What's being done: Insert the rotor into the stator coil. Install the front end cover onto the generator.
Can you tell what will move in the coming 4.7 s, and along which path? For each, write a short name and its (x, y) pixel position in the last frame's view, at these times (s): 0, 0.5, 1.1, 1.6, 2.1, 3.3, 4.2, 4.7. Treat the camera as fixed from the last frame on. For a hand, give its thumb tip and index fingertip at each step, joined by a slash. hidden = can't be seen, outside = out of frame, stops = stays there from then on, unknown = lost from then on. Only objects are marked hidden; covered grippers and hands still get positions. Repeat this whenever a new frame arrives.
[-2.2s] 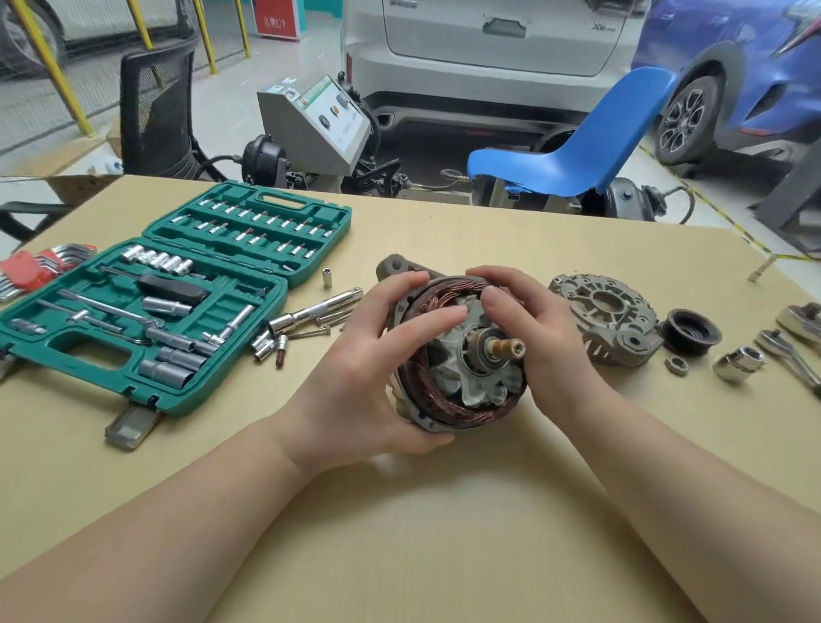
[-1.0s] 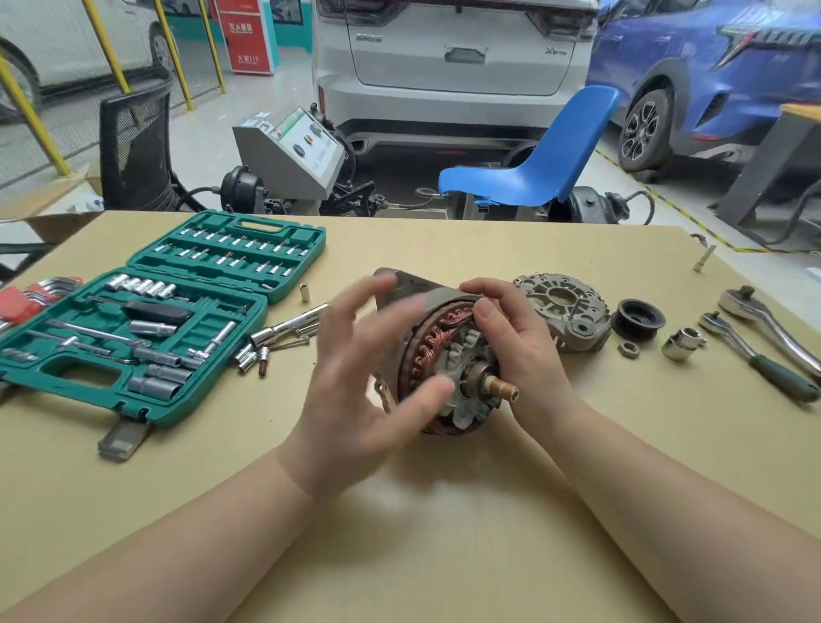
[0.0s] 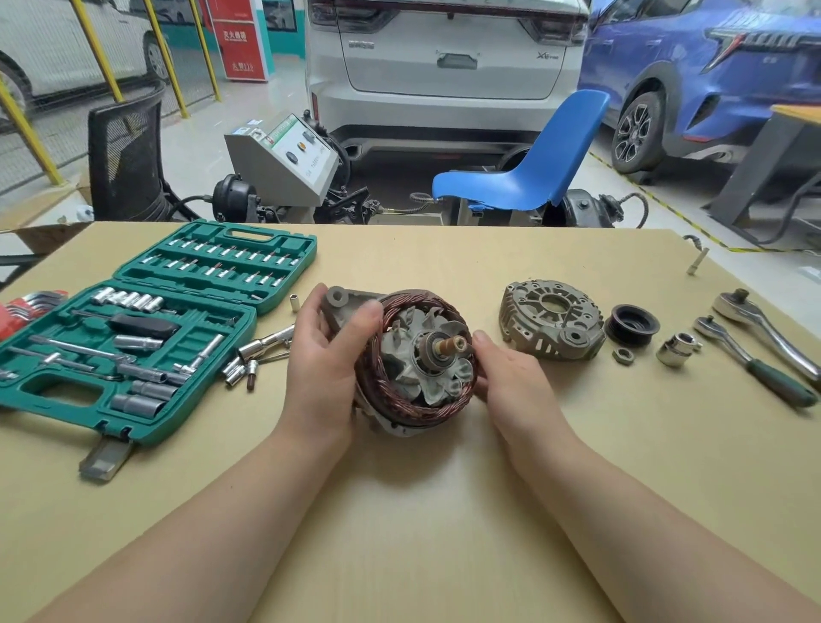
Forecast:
generator body with copper stator coil and rotor: (410, 360) (399, 364) (395, 362) (388, 369) (389, 369) (396, 372) (392, 373) (389, 373)
gray slotted metal front end cover: (552, 317) (552, 317) (552, 317) (552, 317) (552, 317) (505, 324) (496, 335) (457, 312)
left hand: (384, 306)/(353, 291) (346, 300)/(394, 313) (343, 310)/(400, 323) (339, 309)/(395, 317) (339, 307)/(391, 320) (357, 307)/(386, 324) (337, 294)/(369, 315) (299, 304)/(361, 320)
right hand: (475, 330)/(442, 343) (467, 328)/(430, 346) (442, 349)/(433, 318) (442, 361)/(440, 320) (439, 360)/(430, 332) (484, 359)/(485, 307) (520, 324)/(523, 330) (520, 333)/(494, 336)

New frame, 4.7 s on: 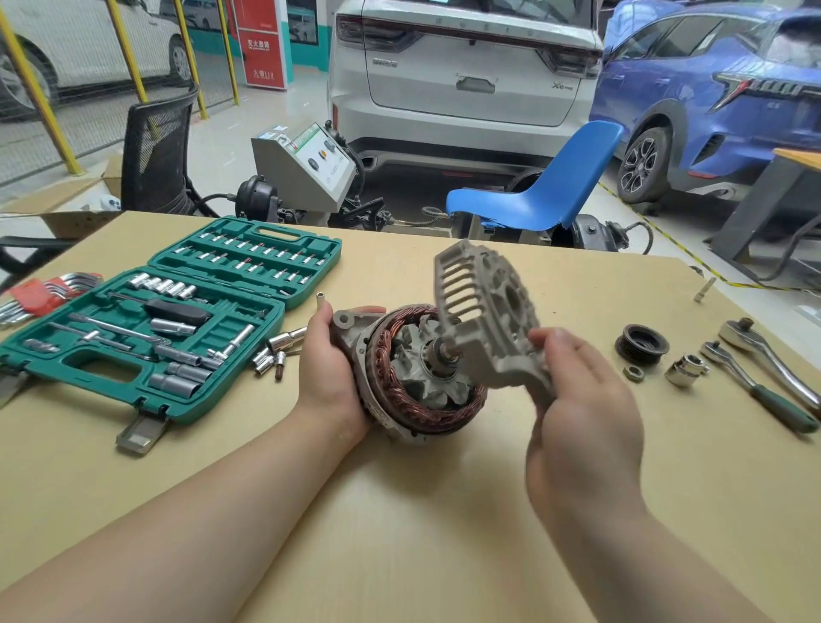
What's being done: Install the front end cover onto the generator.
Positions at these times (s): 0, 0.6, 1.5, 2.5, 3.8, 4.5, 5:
generator body with copper stator coil and rotor: (413, 371) (395, 379) (381, 384) (382, 397) (382, 378) stops
gray slotted metal front end cover: (491, 315) (479, 333) (439, 361) (411, 361) (441, 353) stops
left hand: (333, 300)/(390, 319) (329, 293)/(390, 313) (381, 304)/(412, 321) (345, 287)/(403, 319) (382, 297)/(421, 312) (382, 295)/(411, 313) (382, 305)/(402, 315)
right hand: (550, 338)/(525, 339) (540, 373)/(508, 368) (449, 394)/(481, 328) (385, 406)/(381, 281) (480, 347)/(466, 313) (477, 388)/(484, 345) (496, 385)/(479, 332)

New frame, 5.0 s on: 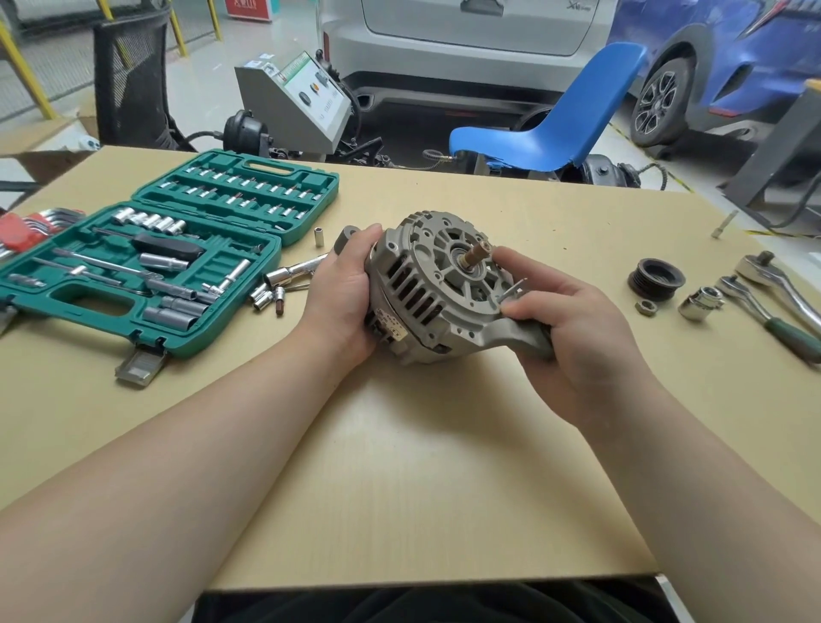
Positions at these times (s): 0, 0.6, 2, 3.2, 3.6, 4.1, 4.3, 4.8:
generator body with copper stator coil and rotor: (387, 315) (390, 313) (411, 305) (414, 301) (413, 302) (415, 305) (415, 303) (378, 313)
gray slotted metal front end cover: (446, 280) (446, 278) (473, 247) (510, 243) (502, 248) (514, 247) (516, 241) (456, 276)
left hand: (384, 233)/(406, 247) (383, 235)/(398, 249) (389, 233)/(398, 242) (375, 246)/(399, 239) (375, 238)/(396, 238) (347, 205)/(385, 245) (351, 206)/(389, 244) (341, 216)/(392, 244)
right hand: (507, 312)/(489, 258) (522, 307)/(522, 261) (488, 336)/(509, 272) (525, 311)/(546, 265) (512, 325)/(536, 274) (505, 332)/(536, 284) (508, 336)/(541, 286) (460, 359)/(480, 315)

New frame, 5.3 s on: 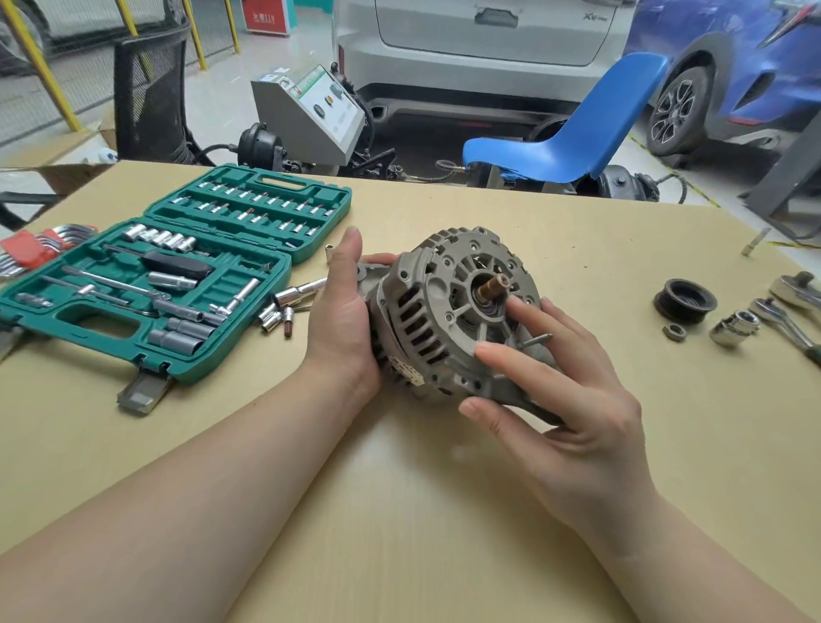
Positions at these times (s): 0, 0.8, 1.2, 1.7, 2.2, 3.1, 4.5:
generator body with copper stator coil and rotor: (389, 337) (403, 330) (401, 330) (401, 331) (406, 336) (408, 341) (423, 333)
gray slotted metal front end cover: (467, 306) (470, 294) (470, 296) (471, 297) (465, 296) (448, 300) (445, 325)
left hand: (361, 228)/(406, 267) (368, 232)/(407, 260) (375, 241)/(402, 263) (370, 242)/(400, 264) (348, 227)/(396, 267) (339, 237)/(400, 259) (409, 269)/(413, 271)
right hand: (472, 393)/(485, 343) (504, 368)/(513, 328) (506, 375)/(515, 337) (496, 378)/(502, 338) (507, 372)/(503, 338) (419, 322)/(389, 228) (518, 296)/(491, 294)

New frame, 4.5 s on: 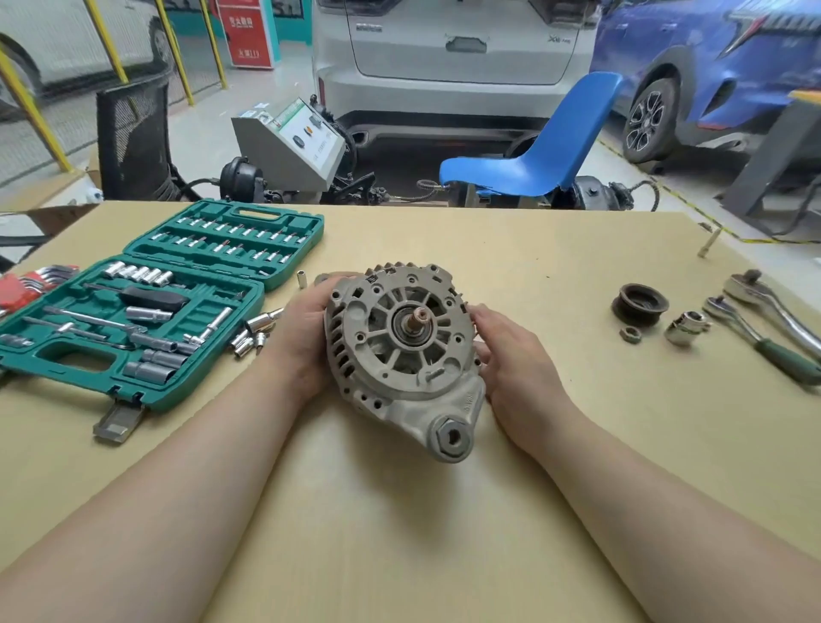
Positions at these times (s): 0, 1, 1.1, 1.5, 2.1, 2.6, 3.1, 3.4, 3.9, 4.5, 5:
generator body with copper stator coil and rotor: (385, 349) (432, 352) (433, 351) (429, 344) (438, 349) (451, 349) (388, 348) (350, 338) (352, 348) (379, 353) (413, 342)
gray slotted metal front end cover: (405, 340) (359, 334) (359, 334) (359, 325) (368, 338) (381, 349) (412, 348) (419, 346) (422, 343) (441, 317) (488, 251)
left hand: (368, 290)/(373, 292) (323, 270)/(340, 260) (314, 263)/(338, 257) (337, 283)/(360, 262) (350, 287)/(363, 265) (266, 258)/(298, 248) (330, 286)/(352, 296) (327, 274)/(359, 295) (313, 261)/(351, 292) (334, 248)/(364, 283) (328, 247)/(369, 285)
right hand: (471, 310)/(448, 309) (454, 347)/(451, 298) (452, 342)/(450, 295) (437, 364)/(446, 298) (462, 325)/(444, 306) (464, 333)/(451, 317) (466, 318)/(457, 315) (489, 311)/(487, 298) (422, 470)/(457, 300) (479, 384)/(482, 321) (550, 331)/(548, 270)

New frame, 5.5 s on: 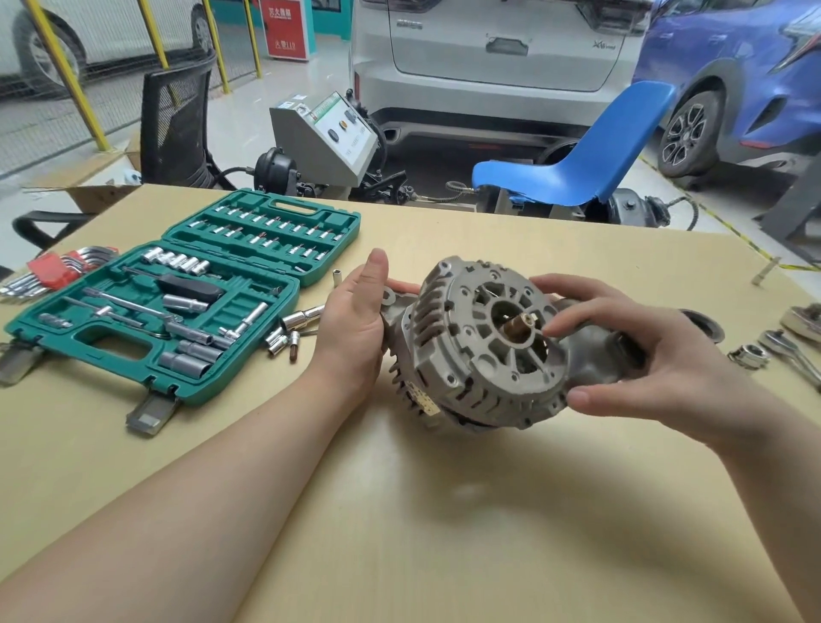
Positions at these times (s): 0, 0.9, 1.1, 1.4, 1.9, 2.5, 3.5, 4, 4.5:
generator body with copper stator coil and rotor: (413, 362) (413, 366) (410, 369) (411, 366) (410, 372) (389, 370) (471, 374) (431, 378) (442, 374)
gray slotted metal front end cover: (494, 337) (489, 343) (489, 346) (492, 342) (471, 349) (455, 360) (397, 350) (436, 361) (451, 358)
left hand: (384, 250)/(413, 291) (383, 249)/(412, 290) (382, 250)/(413, 289) (381, 249)/(415, 288) (378, 256)/(411, 289) (413, 307)/(394, 304) (363, 277)/(396, 295) (360, 265)/(407, 293) (391, 276)/(420, 296)
right hand: (570, 403)/(547, 344) (561, 374)/(540, 327) (560, 360)/(529, 318) (561, 348)/(524, 307) (455, 408)/(450, 262) (447, 393)/(468, 259) (517, 349)/(500, 326) (579, 298)/(506, 320) (567, 290)/(509, 301)

